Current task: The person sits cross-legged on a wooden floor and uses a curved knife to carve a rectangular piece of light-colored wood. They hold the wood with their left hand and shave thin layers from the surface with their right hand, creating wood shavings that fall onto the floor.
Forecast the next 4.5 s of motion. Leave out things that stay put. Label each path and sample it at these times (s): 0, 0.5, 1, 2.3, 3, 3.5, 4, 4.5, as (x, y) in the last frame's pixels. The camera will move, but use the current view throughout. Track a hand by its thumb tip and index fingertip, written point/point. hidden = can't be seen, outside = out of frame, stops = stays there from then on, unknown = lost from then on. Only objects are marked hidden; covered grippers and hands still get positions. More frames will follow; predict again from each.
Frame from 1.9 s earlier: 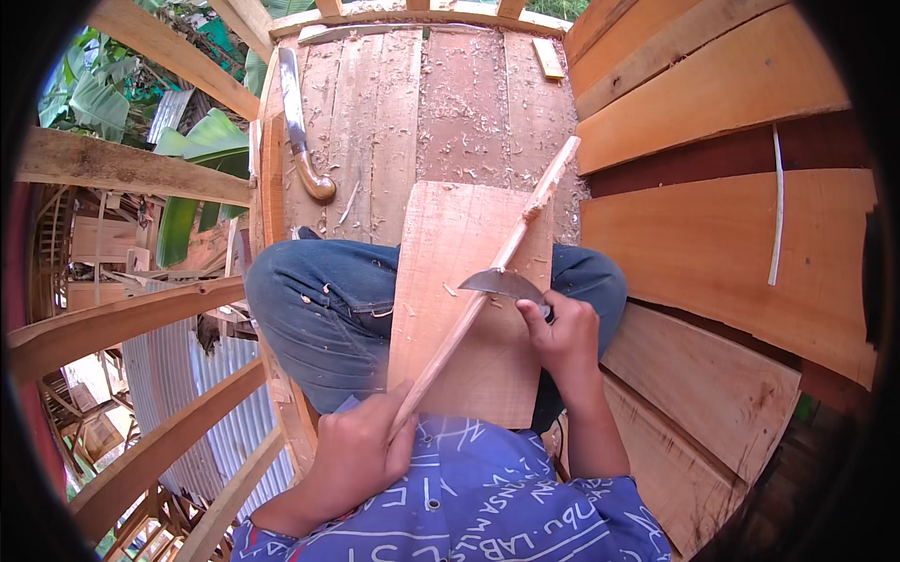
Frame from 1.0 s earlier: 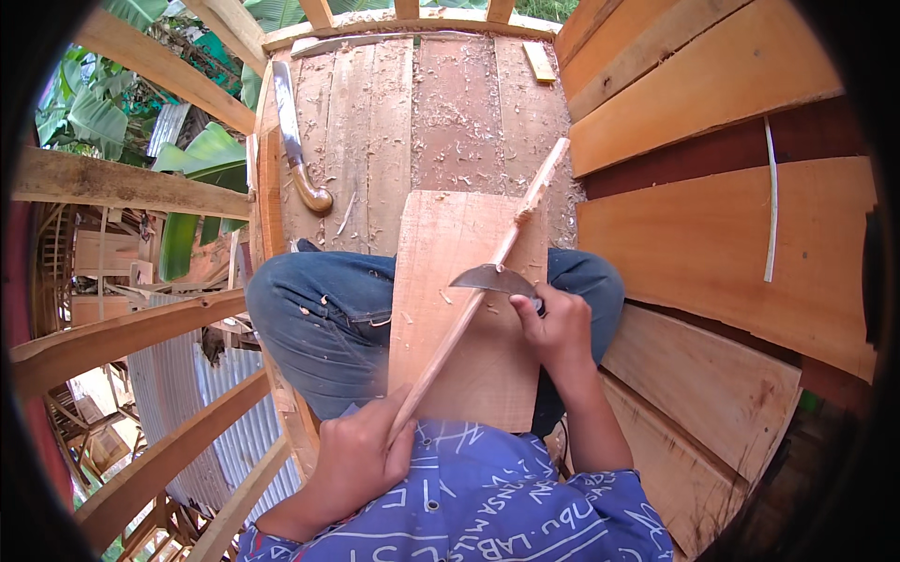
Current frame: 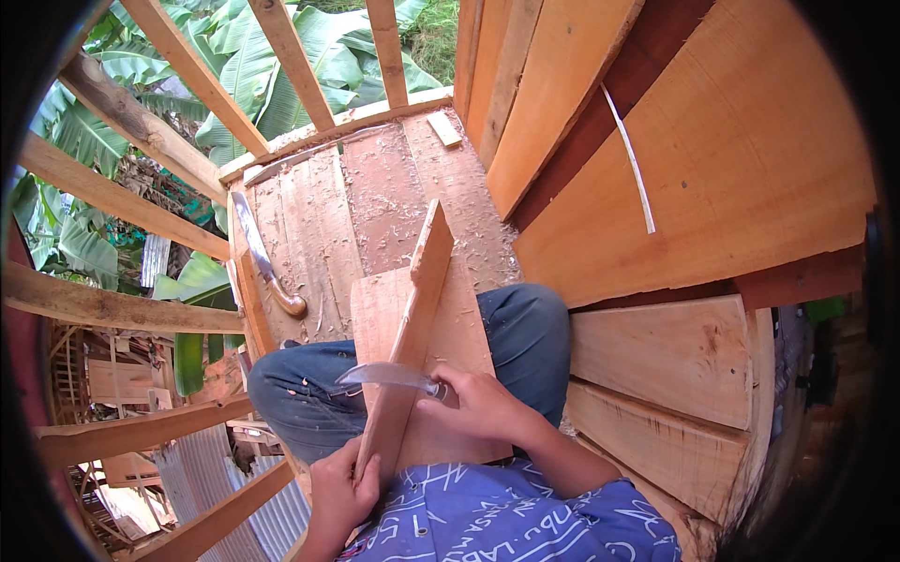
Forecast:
curved carving knife: (405, 377) (408, 385) (410, 375) (442, 304) (432, 288) (417, 311) (416, 301) (405, 325)
notched light wooden plank: (411, 344) (403, 351) (405, 350) (401, 356) (397, 362) (394, 368) stops
right hand: (422, 404)/(426, 385) (443, 397)/(426, 381) (440, 400)/(424, 385) (450, 321)/(475, 336) (439, 301)/(470, 315) (421, 325)/(457, 339) (425, 314)/(459, 330) (405, 338)/(451, 337)

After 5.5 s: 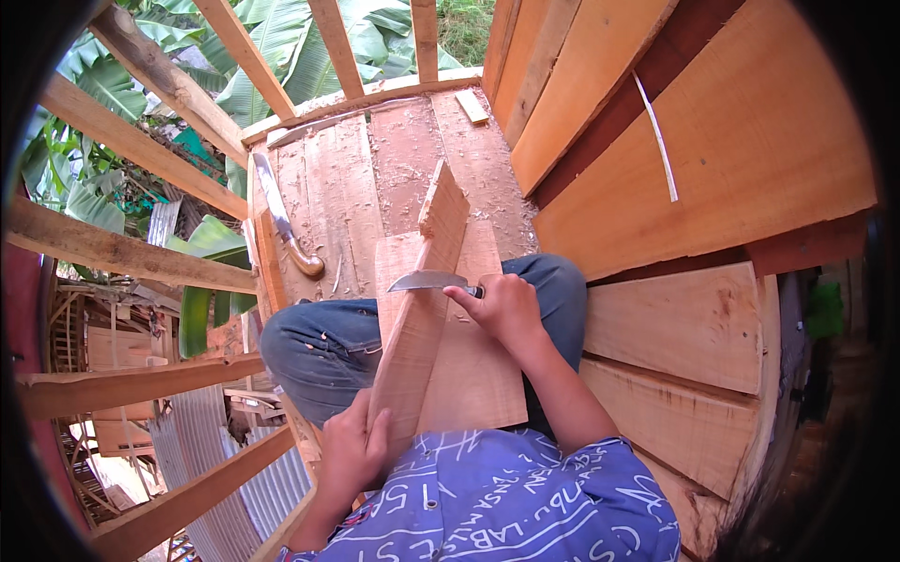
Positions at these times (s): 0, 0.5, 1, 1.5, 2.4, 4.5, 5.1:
curved carving knife: (444, 281) (465, 248) (453, 321) (485, 252) (468, 250) (444, 280) (445, 271)
notched light wooden plank: (419, 318) (426, 306) (440, 305) (440, 300) (428, 308) (419, 313) (419, 313)
left hand: (385, 413)/(380, 403) (395, 414)/(387, 404) (407, 418)/(404, 389) (412, 421)/(403, 383) (395, 418)/(391, 386) (375, 405)/(374, 385) (378, 409)/(378, 390)
right hand: (445, 294)/(489, 303) (466, 260)/(504, 278) (452, 330)/(494, 334) (481, 261)/(519, 279) (462, 259)/(505, 273) (437, 285)/(486, 284) (438, 283)/(485, 287)

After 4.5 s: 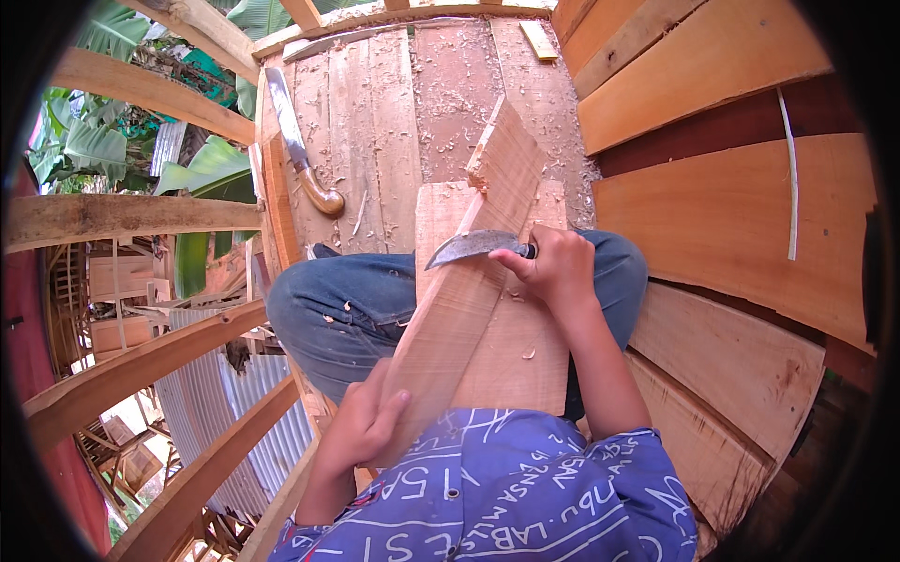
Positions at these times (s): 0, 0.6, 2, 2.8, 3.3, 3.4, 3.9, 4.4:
curved carving knife: (495, 243) (499, 234) (525, 220) (522, 258) (535, 285) (539, 288) (527, 276) (530, 276)
notched light wooden plank: (465, 285) (465, 286) (461, 281) (441, 293) (439, 305) (441, 307) (438, 303) (443, 309)
left hand: (405, 394)/(402, 366) (408, 400)/(407, 372) (396, 385)/(395, 355) (364, 401)/(361, 366) (356, 402)/(357, 374) (356, 402)/(357, 372) (352, 398)/(352, 366) (370, 396)/(354, 369)
right hand: (489, 251)/(542, 254) (492, 250)/(541, 258) (538, 269)/(545, 239) (538, 305)/(527, 284) (559, 321)/(536, 309) (562, 321)/(537, 311) (536, 324)/(520, 305) (541, 316)/(523, 309)

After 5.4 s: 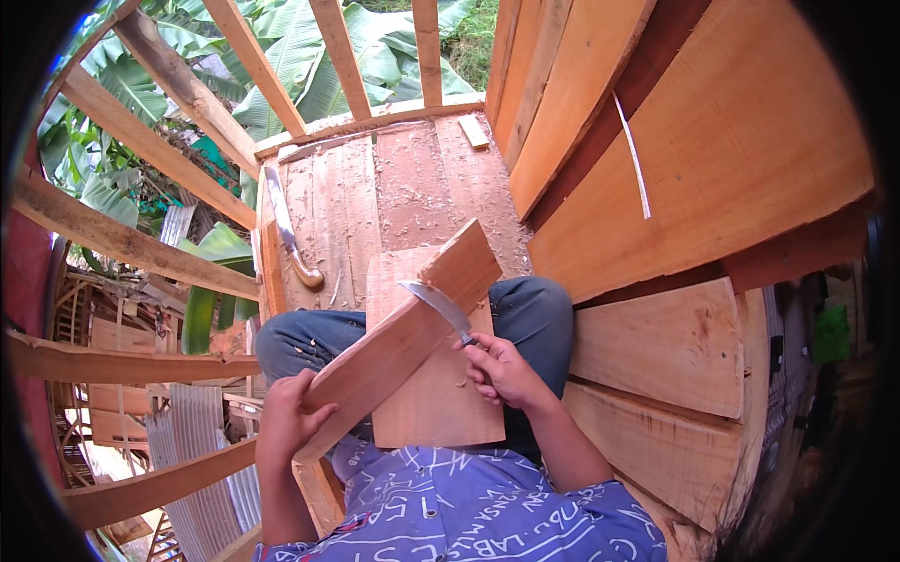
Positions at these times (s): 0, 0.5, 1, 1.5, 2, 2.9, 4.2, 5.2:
curved carving knife: (451, 315) (452, 315) (454, 317) (453, 317) (437, 337) (456, 313) (458, 298) (431, 328)
right hand: (465, 349)/(453, 348) (462, 351)/(454, 344) (461, 354)/(462, 345) (460, 355)/(466, 343) (459, 363)/(454, 367) (461, 351)/(468, 341) (464, 334)/(476, 320) (454, 357)/(460, 344)

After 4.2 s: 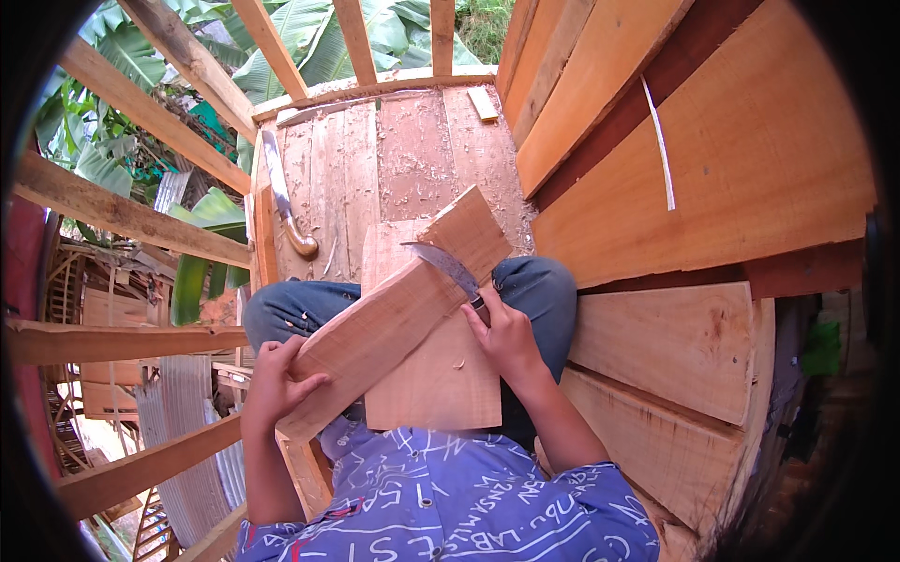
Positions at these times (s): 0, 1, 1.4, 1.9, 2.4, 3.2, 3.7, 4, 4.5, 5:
curved carving knife: (460, 275) (430, 305) (450, 293) (449, 302) (470, 372) (484, 359) (523, 288) (473, 352) (486, 326) (489, 301)
notched light wooden plank: (398, 312) (398, 319) (394, 323) (397, 313) (420, 332) (428, 329) (428, 326) (430, 325) (425, 324) (419, 318)
left hand: (327, 385)/(305, 351) (332, 385)/(312, 355) (328, 384)/(311, 360) (325, 423)/(327, 379) (378, 449)/(372, 385) (390, 450)/(376, 375) (392, 456)/(374, 373) (390, 459)/(371, 372) (391, 454)/(373, 371) (397, 441)/(376, 368)
right hand: (464, 313)/(477, 299) (453, 337)/(458, 323) (464, 333)/(470, 321) (459, 338)/(470, 326) (477, 386)/(503, 389) (482, 368)/(528, 372) (523, 298)/(567, 315) (477, 356)/(526, 366) (484, 336)/(543, 336) (487, 308)/(548, 311)

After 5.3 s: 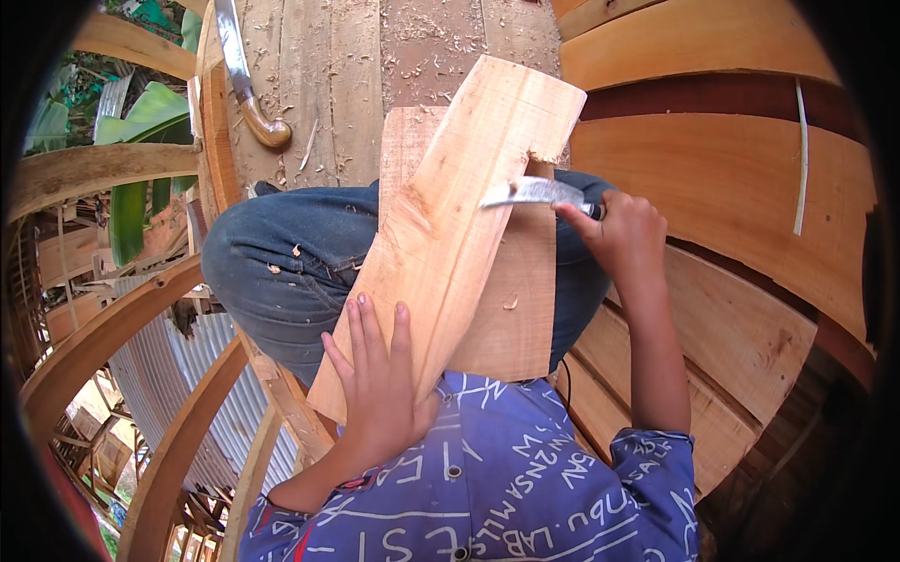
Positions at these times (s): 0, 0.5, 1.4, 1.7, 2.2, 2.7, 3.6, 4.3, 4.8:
curved carving knife: (551, 192) (547, 228) (523, 84) (525, 83) (530, 207) (577, 210) (536, 244) (481, 235) (530, 156)
notched light wooden plank: (447, 236) (442, 228) (386, 231) (416, 268) (462, 236) (479, 251) (476, 234) (447, 209) (453, 214)
left hand: (421, 395)/(396, 306) (409, 396)/(382, 304) (341, 423)/(330, 331) (360, 445)/(350, 349) (396, 415)/(403, 335) (437, 407)/(461, 341) (404, 411)/(424, 337) (391, 406)/(402, 326) (406, 409)/(412, 338)
right hand: (559, 201)/(617, 223) (553, 236)/(574, 260) (505, 117)/(504, 128) (516, 114)/(517, 129) (530, 238)/(540, 244) (588, 287)/(576, 246) (558, 297)/(559, 279) (495, 258)/(527, 272) (521, 184)/(555, 217)

